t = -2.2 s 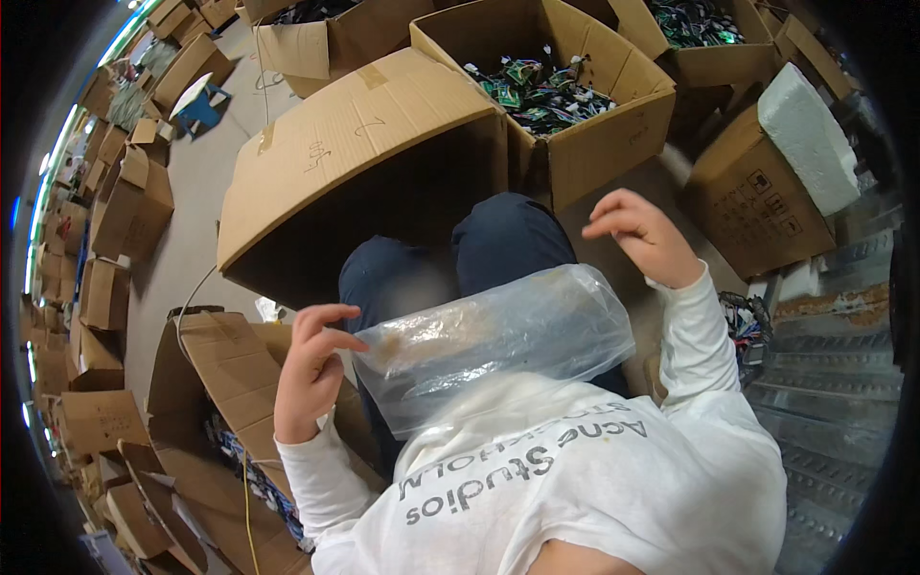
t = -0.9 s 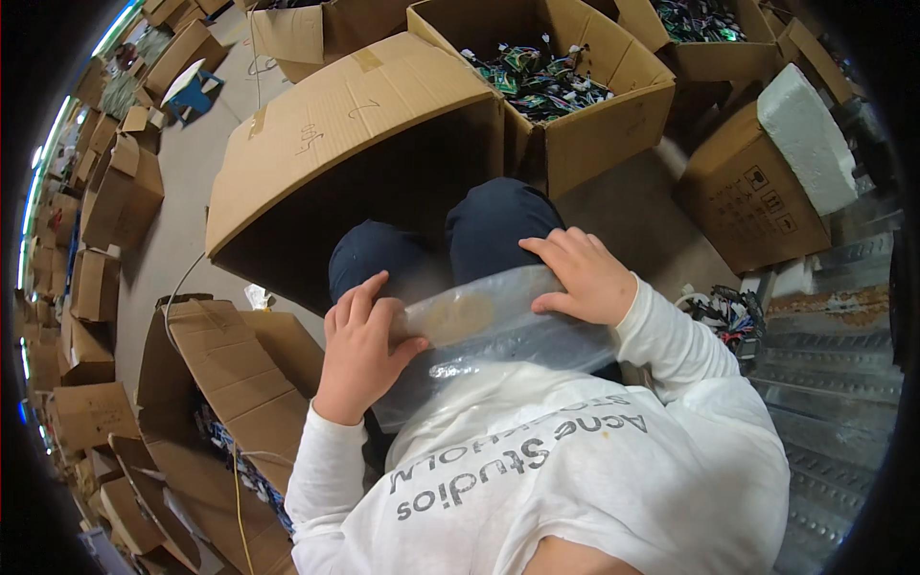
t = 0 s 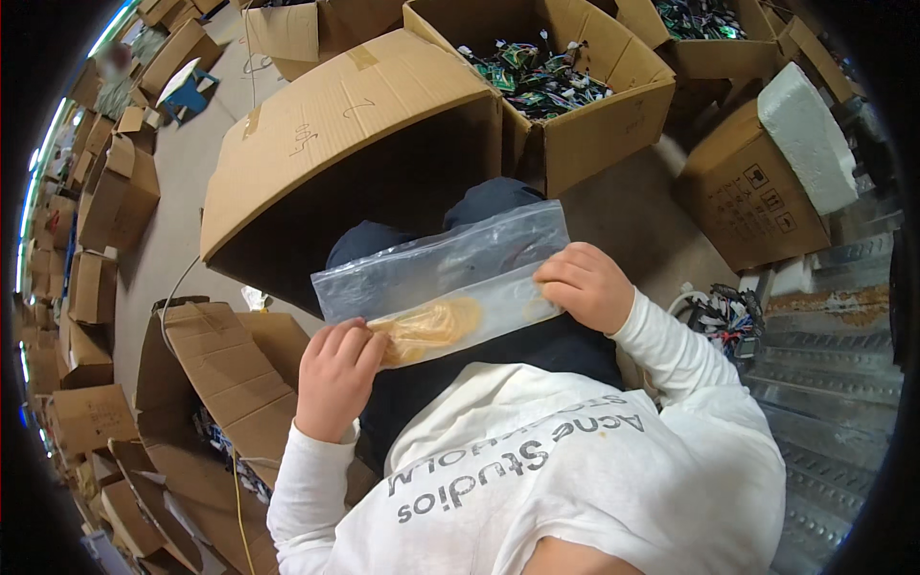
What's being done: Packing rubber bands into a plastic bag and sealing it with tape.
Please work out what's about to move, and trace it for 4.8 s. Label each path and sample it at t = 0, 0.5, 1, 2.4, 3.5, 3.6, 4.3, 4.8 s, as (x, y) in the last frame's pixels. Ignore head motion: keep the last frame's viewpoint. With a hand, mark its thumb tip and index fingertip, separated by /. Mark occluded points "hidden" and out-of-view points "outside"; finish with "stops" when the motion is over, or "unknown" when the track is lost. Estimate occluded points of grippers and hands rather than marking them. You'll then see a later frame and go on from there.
clear plastic bag of rubber bands: (448, 287) (447, 273) (446, 267) (452, 259) (455, 274) (462, 281) (448, 299) (433, 328)
left hand: (374, 352)/(378, 339) (349, 326)/(340, 311) (345, 298)/(320, 282) (449, 258)/(435, 251) (351, 297)/(335, 281) (354, 311)/(342, 297) (318, 337)/(329, 323) (448, 373)/(436, 305)
right hand: (561, 293)/(556, 290) (562, 262)/(560, 241) (550, 232)/(552, 209) (462, 261)/(450, 226) (559, 238)/(562, 210) (565, 243)/(561, 215) (556, 286)/(538, 259) (526, 362)/(496, 353)

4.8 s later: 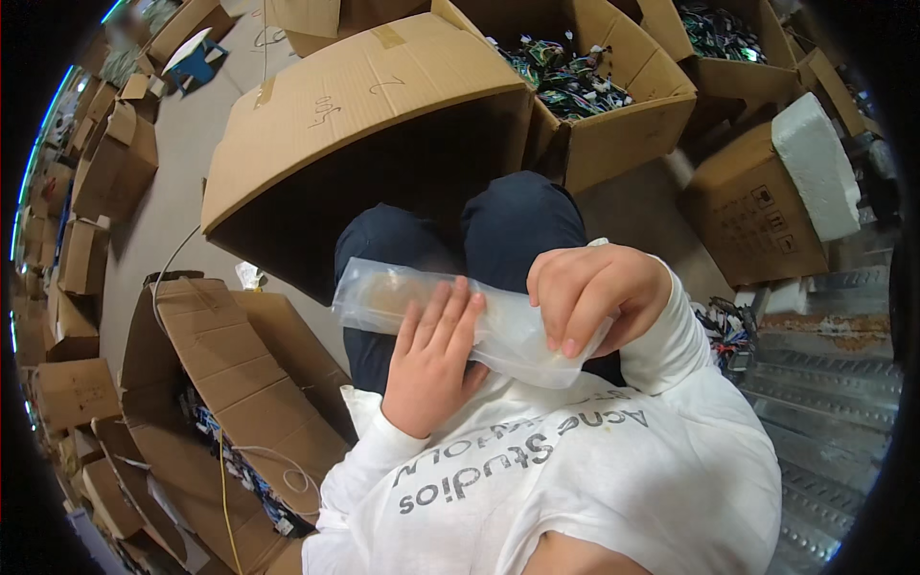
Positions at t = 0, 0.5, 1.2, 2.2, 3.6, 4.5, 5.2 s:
clear plastic bag of rubber bands: (479, 323) (469, 339) (429, 333) (378, 257) (384, 288) (374, 256) (371, 243)
left hand: (479, 370)/(478, 299) (452, 362)/(456, 341) (416, 356)/(429, 308) (392, 325)/(396, 298) (353, 344)/(380, 304) (374, 282)/(371, 275) (361, 241)/(343, 248)
right hand: (589, 365)/(574, 356) (595, 397)/(525, 315) (481, 350)/(435, 346) (408, 287)/(399, 262) (429, 295)/(395, 291) (406, 283)/(404, 267) (396, 247)/(392, 226)

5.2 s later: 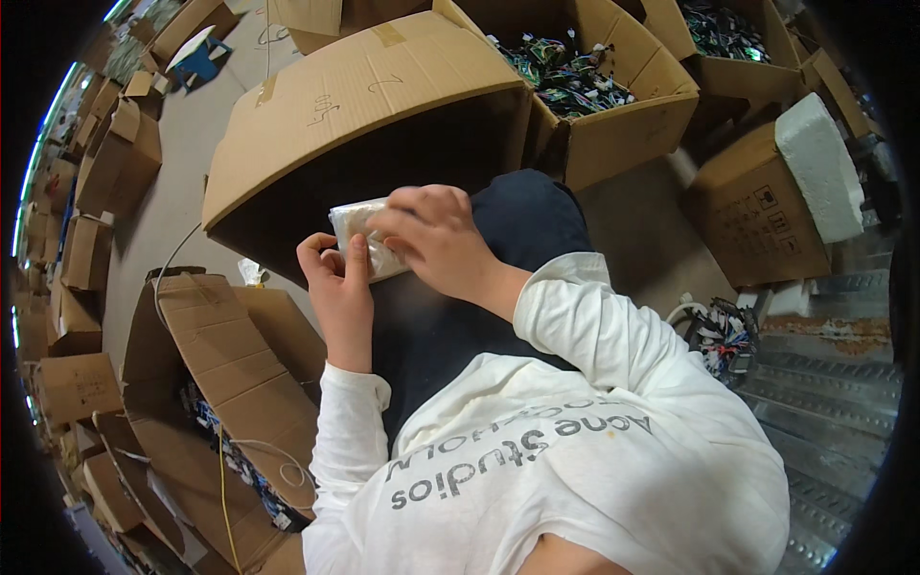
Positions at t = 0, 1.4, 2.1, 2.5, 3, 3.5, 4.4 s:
clear plastic bag of rubber bands: (368, 239) (383, 256) (387, 260) (402, 264) (399, 253) (399, 250) (408, 205)
left hand: (358, 236)/(342, 243) (370, 272)/(344, 240) (421, 293)/(358, 248) (422, 298)/(381, 252) (395, 280)/(355, 249) (374, 249)/(372, 228) (372, 239)/(354, 213)
right hand: (393, 242)/(389, 221) (398, 240)/(401, 229) (404, 244)/(400, 232) (403, 247)/(388, 230) (412, 237)/(397, 223) (412, 231)/(403, 214) (437, 195)/(440, 191)

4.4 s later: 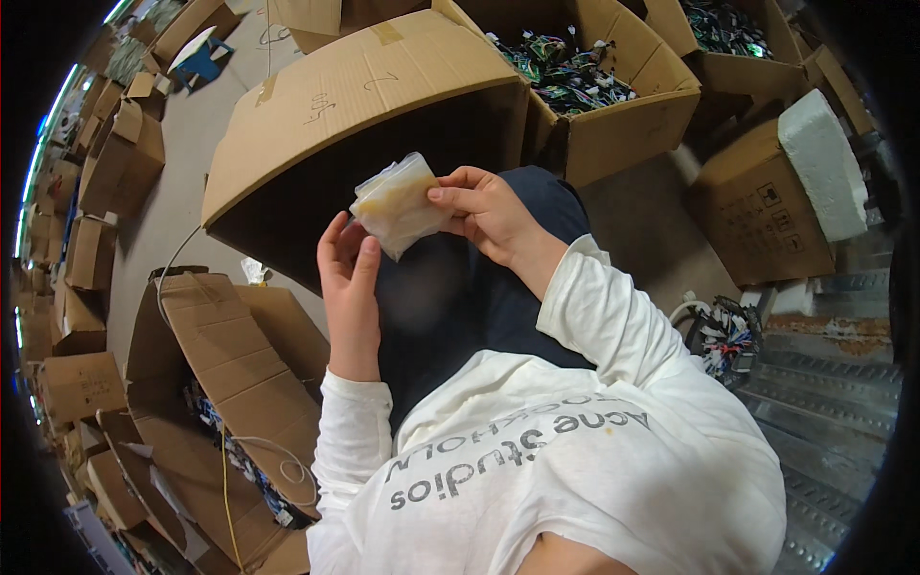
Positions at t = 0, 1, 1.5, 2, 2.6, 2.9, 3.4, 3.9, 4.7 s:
clear plastic bag of rubber bands: (401, 204) (421, 112) (419, 123) (421, 133) (417, 133) (427, 122) (420, 121) (431, 109) (425, 111)
left hand: (365, 238)/(349, 213) (414, 113)/(409, 111) (415, 123)/(408, 122) (404, 126)/(405, 137) (404, 126)/(400, 132) (408, 119)/(407, 124) (419, 130)/(412, 123) (413, 119)/(416, 121) (418, 138)/(414, 149)
right hand: (430, 193)/(433, 189) (446, 105)/(454, 103) (444, 115)/(454, 113) (446, 122)/(454, 119) (442, 126)/(451, 122) (450, 114)/(459, 111) (447, 114)/(455, 109) (460, 102)/(466, 101) (457, 104)/(464, 102)

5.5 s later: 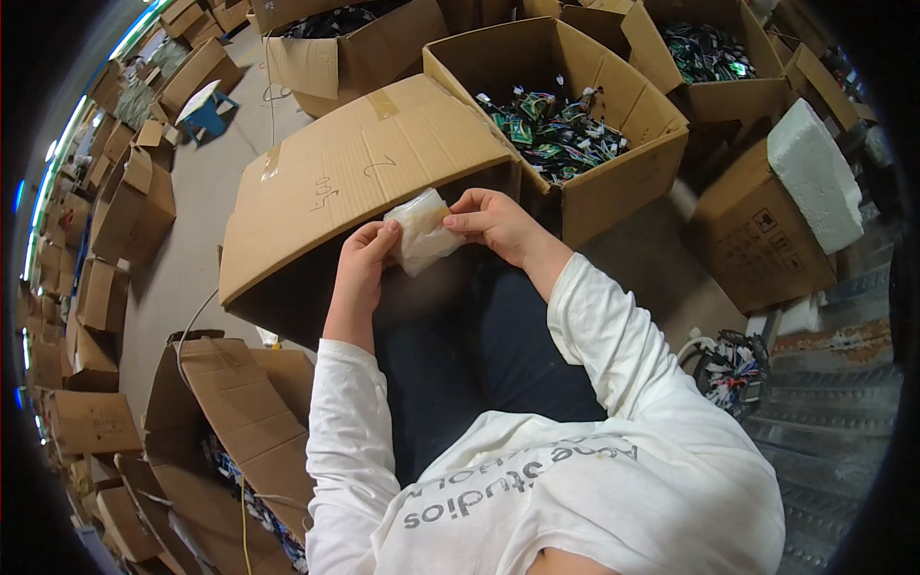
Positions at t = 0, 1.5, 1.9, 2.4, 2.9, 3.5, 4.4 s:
left hand: (394, 221)/(404, 229) (407, 232)/(411, 227) (398, 223)/(409, 221) (400, 226)/(405, 232) (395, 221)/(403, 224) (399, 229)/(407, 228) (408, 234)/(411, 232)

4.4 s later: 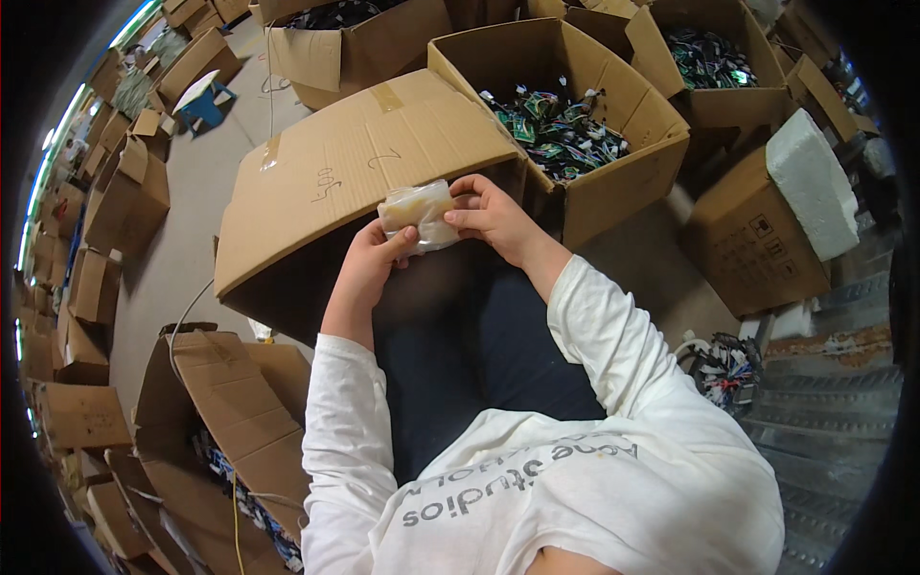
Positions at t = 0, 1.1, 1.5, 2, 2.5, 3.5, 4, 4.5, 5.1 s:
clear plastic bag of rubber bands: (420, 217) (424, 224) (421, 223) (438, 247) (433, 244) (431, 227) (417, 241) (416, 258) (426, 232)
left hand: (416, 228)/(418, 225) (406, 221)/(412, 217) (426, 238)/(417, 219) (440, 256)/(430, 238) (417, 229)/(419, 235) (418, 225)/(418, 228) (407, 223)/(407, 222) (412, 232)/(408, 230) (418, 233)/(417, 234)
right hand: (445, 215)/(450, 195) (435, 220)/(433, 210) (431, 223)/(431, 215) (431, 239)/(434, 229) (432, 223)/(433, 216) (434, 231)/(433, 211) (427, 258)/(423, 229) (421, 263)/(418, 243) (436, 210)/(439, 209)

